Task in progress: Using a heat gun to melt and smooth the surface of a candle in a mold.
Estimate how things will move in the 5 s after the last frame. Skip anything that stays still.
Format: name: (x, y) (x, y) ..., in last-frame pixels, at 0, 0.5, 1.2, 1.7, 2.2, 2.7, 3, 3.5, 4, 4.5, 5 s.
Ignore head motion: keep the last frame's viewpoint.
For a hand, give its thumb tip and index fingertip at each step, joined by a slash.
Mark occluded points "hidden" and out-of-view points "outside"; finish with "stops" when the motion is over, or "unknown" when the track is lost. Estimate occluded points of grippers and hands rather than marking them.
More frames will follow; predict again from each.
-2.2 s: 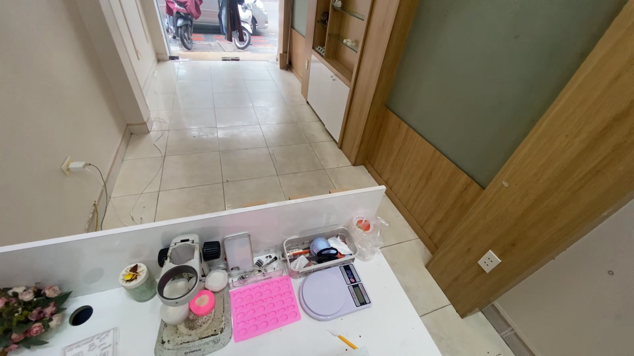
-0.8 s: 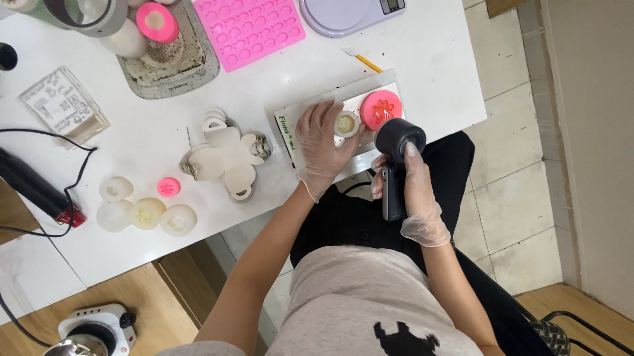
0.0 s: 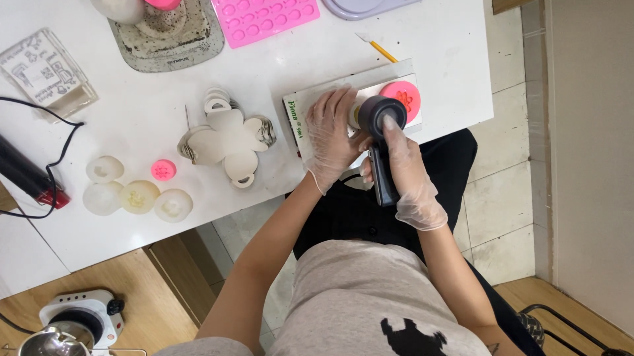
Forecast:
black handheld fan: (381, 138) (374, 142) (371, 142) (369, 143) (369, 142) (368, 142) (367, 143) stops
left hand: (373, 127)/(351, 91) (366, 128)/(352, 91) (362, 126)/(350, 91) (360, 127)/(350, 92) (358, 125)/(346, 93) (358, 124)/(346, 93) (357, 125)/(345, 95) (355, 123)/(344, 94) (358, 126)/(349, 95) stops
right hand: (392, 116)/(366, 147) (376, 119)/(358, 149) (374, 120)/(360, 152) (372, 122)/(358, 153) (369, 121)/(358, 152) (368, 122)/(357, 154) (368, 121)/(357, 154) (370, 120)/(358, 154) stops

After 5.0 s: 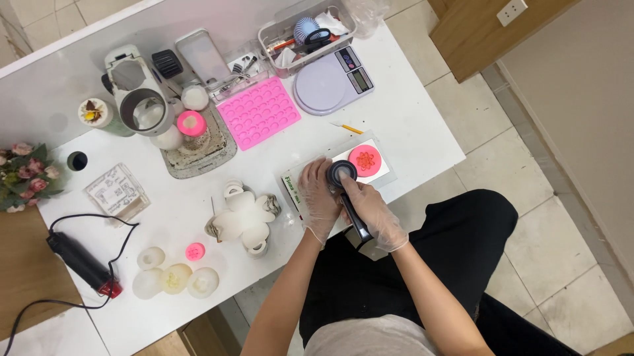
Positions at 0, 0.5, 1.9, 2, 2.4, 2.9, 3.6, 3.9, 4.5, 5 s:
black handheld fan: (348, 195) (348, 195) (352, 192) (352, 193) (358, 191) (398, 172) (354, 181) (398, 165) (417, 166) (418, 169)
right hand: (343, 173)/(341, 201) (343, 174)/(342, 203) (347, 171)/(343, 199) (347, 172)/(342, 200) (353, 171)/(347, 199) (408, 149)/(385, 171) (351, 160)/(344, 190) (407, 142)/(385, 169) (429, 144)/(400, 173) (429, 147)/(400, 177)

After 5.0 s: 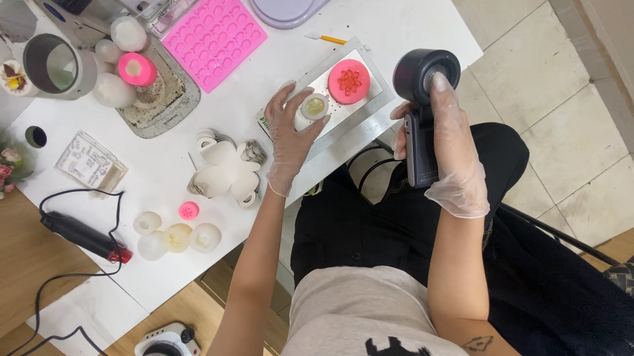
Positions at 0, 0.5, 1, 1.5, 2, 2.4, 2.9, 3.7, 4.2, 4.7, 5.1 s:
black handheld fan: (424, 107) (422, 106) (409, 108) (404, 109) (407, 119) (428, 109) (452, 114) (534, 33) (497, 8) (519, 29) (532, 91)
small white silicone mold with yellow wax: (314, 106) (298, 103) (299, 110) stops
left hand: (328, 120)/(312, 93) (313, 118)/(293, 89) (314, 124)/(294, 96) (317, 135)/(284, 100) (286, 179)/(287, 182) (260, 222)/(276, 217) (258, 221)/(275, 215) (275, 250)/(290, 244) (276, 260)/(291, 255) (273, 255)/(288, 251) (249, 231)/(266, 230)
right hand: (441, 74)/(398, 117) (439, 76)/(398, 116) (426, 75)/(388, 119) (417, 74)/(384, 116) (421, 85)/(389, 115) (447, 96)/(404, 116) (414, 137)/(424, 130) (476, 52)/(485, 27) (469, 9)/(465, 19) (498, 29)/(488, 41) (501, 92)/(496, 92)

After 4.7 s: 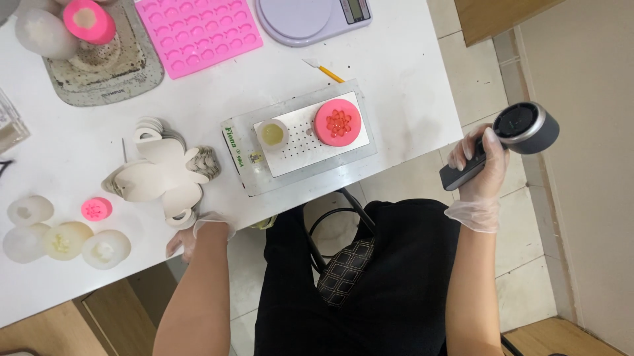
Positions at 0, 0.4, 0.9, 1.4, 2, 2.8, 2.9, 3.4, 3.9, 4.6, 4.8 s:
black handheld fan: (507, 140) (506, 201) (508, 227) (489, 198) (466, 178) (439, 156) (449, 145) (461, 143) (468, 127) (438, 134) (424, 139)
left hand: (203, 284)/(222, 283) (184, 249)/(204, 252) (169, 236)/(190, 242) unknown
right hand: (489, 134)/(477, 141) (479, 192)/(474, 190) (481, 214)/(478, 209) (460, 202)/(461, 192) (445, 185)/(445, 176) (424, 186)/(425, 180) (420, 182)/(421, 177) (414, 173)/(414, 171) (415, 163)/(415, 162) (407, 157)/(408, 157) (403, 155)/(404, 157)

